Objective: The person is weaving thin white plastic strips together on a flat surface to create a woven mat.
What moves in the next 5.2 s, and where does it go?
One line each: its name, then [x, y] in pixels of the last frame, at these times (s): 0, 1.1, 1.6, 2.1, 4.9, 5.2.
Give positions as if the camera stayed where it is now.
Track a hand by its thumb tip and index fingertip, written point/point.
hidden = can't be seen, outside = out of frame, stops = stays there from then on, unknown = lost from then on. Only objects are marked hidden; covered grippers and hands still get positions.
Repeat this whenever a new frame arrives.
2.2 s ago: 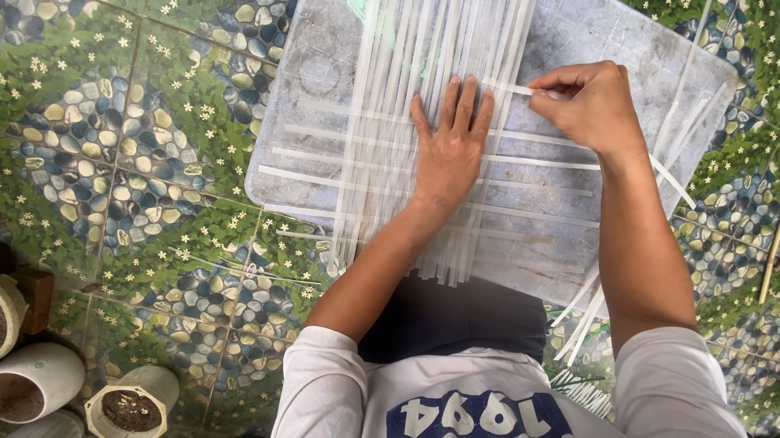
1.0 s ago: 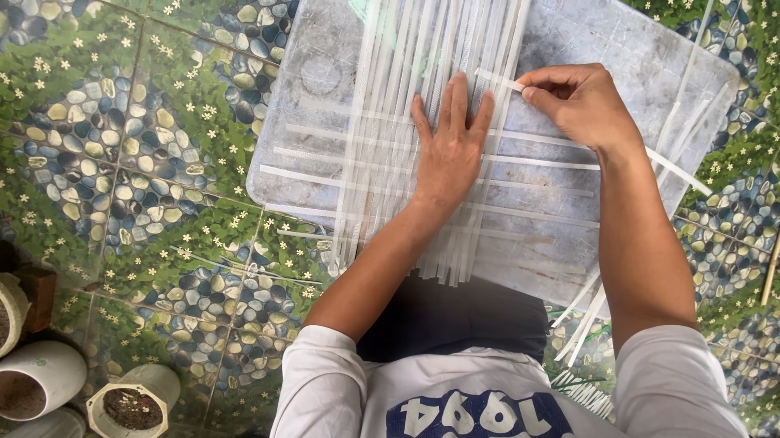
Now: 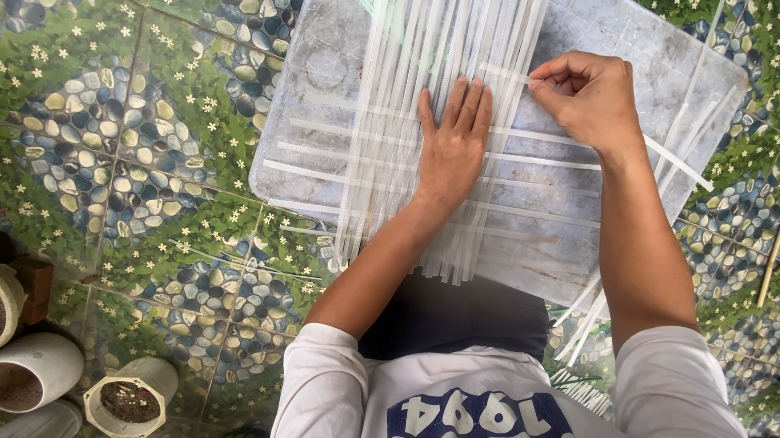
thin white plastic strip: [600, 114] [599, 122] [597, 119] [598, 112] [556, 99] [556, 99]
left hand: [480, 127]/[486, 91] [471, 119]/[478, 79] [469, 116]/[478, 76] [474, 117]/[478, 77] [459, 119]/[460, 91] [461, 118]/[459, 91]
right hand: [537, 85]/[534, 78] [532, 83]/[528, 71] [529, 84]/[525, 71] [526, 82]/[523, 73] [479, 8]/outside [469, 48]/[459, 23]

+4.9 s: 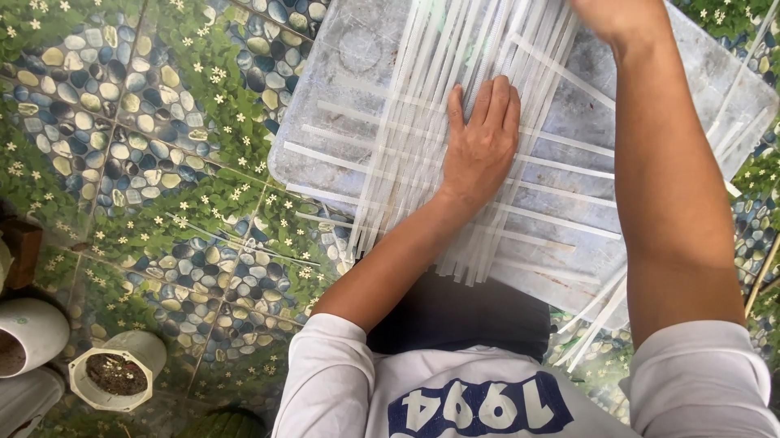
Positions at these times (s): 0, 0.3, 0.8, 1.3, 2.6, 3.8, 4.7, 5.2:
thin white plastic strip: [612, 105] [612, 105] [627, 108] [628, 108] [644, 87] [634, 84] stops
left hand: [500, 115]/[508, 86] [501, 114]/[506, 85] [500, 115]/[508, 87] [503, 115]/[509, 86] [504, 113]/[511, 88] [506, 114]/[508, 85] [504, 112]/[508, 85] [504, 150]/[505, 113]
right hand: outside [522, 40]/[518, 13] [518, 36]/[537, 20] [519, 44]/[518, 33] [518, 48]/[517, 41] [525, 48]/[512, 35] [511, 44]/[518, 45] [508, 50]/[514, 50]

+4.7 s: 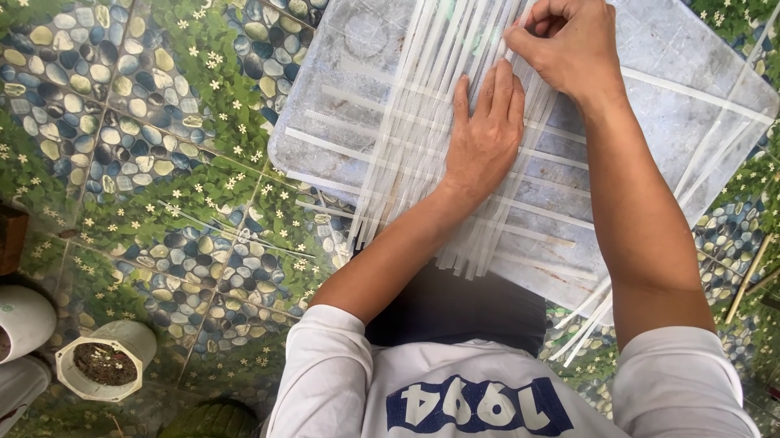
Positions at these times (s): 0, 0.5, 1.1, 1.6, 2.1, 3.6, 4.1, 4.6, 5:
thin white plastic strip: [641, 77] [650, 73] [708, 76] [691, 76] [672, 77] [651, 78] [629, 70] [629, 70] [643, 81]
left hand: [505, 104]/[509, 76] [505, 143]/[507, 105] [487, 210]/[470, 160] [485, 209]/[466, 159] stops
right hand: [513, 32]/[520, 33] [510, 38]/[516, 38] [515, 60]/[515, 46] [519, 73]/[509, 67] [511, 74]/[508, 70] [533, 1]/outside unknown

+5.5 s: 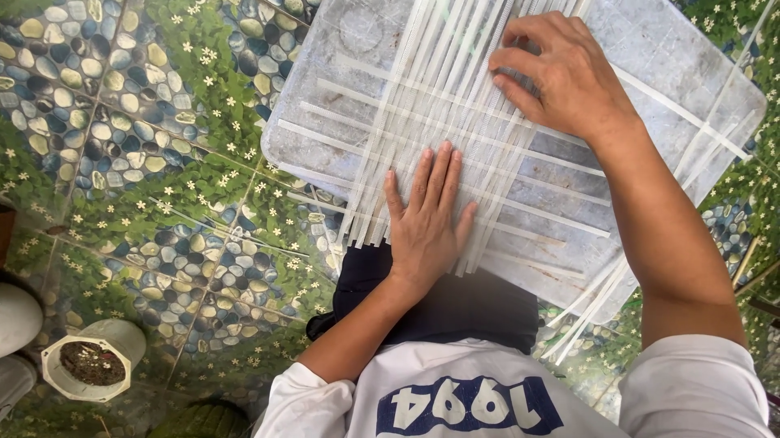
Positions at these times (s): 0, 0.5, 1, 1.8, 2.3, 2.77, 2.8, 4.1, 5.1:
thin white plastic strip: [636, 83] [634, 93] [646, 98] [656, 90] [647, 94] [641, 93] [640, 93] [647, 95] [641, 75]
left hand: [474, 204]/[454, 152] [474, 206]/[456, 154] [497, 182]/[475, 126] [503, 132]/[494, 77] [507, 133]/[488, 75] [509, 140]/[489, 78] stops
right hand: [503, 78]/[499, 67] [507, 88]/[516, 74] [511, 88]/[516, 49] [535, 57]/[518, 44] [530, 57]/[517, 44] [539, 67]/[509, 49] [538, 67]/[507, 49] outside [644, 86]/[651, 68]

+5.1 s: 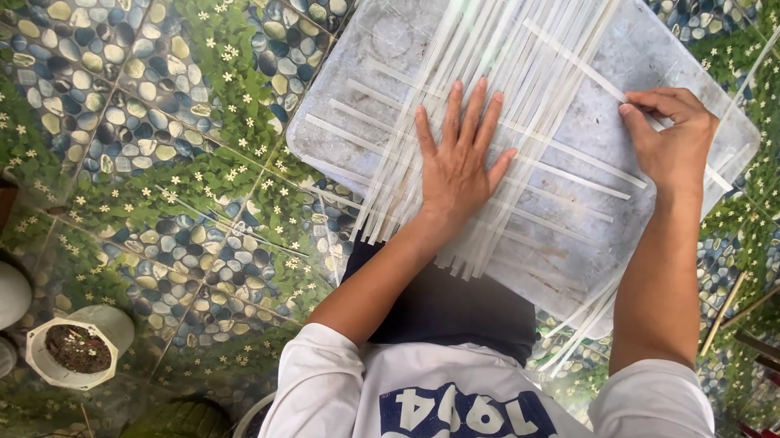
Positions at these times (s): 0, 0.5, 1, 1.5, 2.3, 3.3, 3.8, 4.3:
thin white plastic strip: [625, 99] [627, 100] [627, 100] [628, 100] [631, 99] [614, 85] [623, 85] [623, 85]
left hand: [515, 150]/[497, 92] [515, 150]/[496, 93] [512, 148]/[496, 93] [511, 147]/[487, 93] [515, 149]/[476, 92] stops
right hand: [628, 110]/[632, 94] [629, 112]/[632, 93] [629, 110]/[631, 93] [631, 109]/[635, 87] [528, 8]/outside [526, 14]/outside outside outside

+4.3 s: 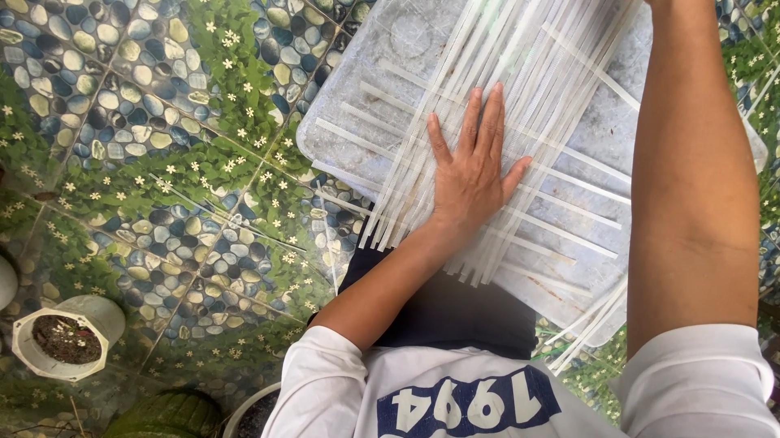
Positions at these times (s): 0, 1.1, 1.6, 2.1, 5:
thin white plastic strip: [635, 105] [635, 105] [635, 105] [635, 105] [668, 131]
right hand: [654, 5]/outside [665, 114]/[687, 95] [672, 128]/[694, 109] [671, 127]/[693, 108] [581, 21]/[597, 4]

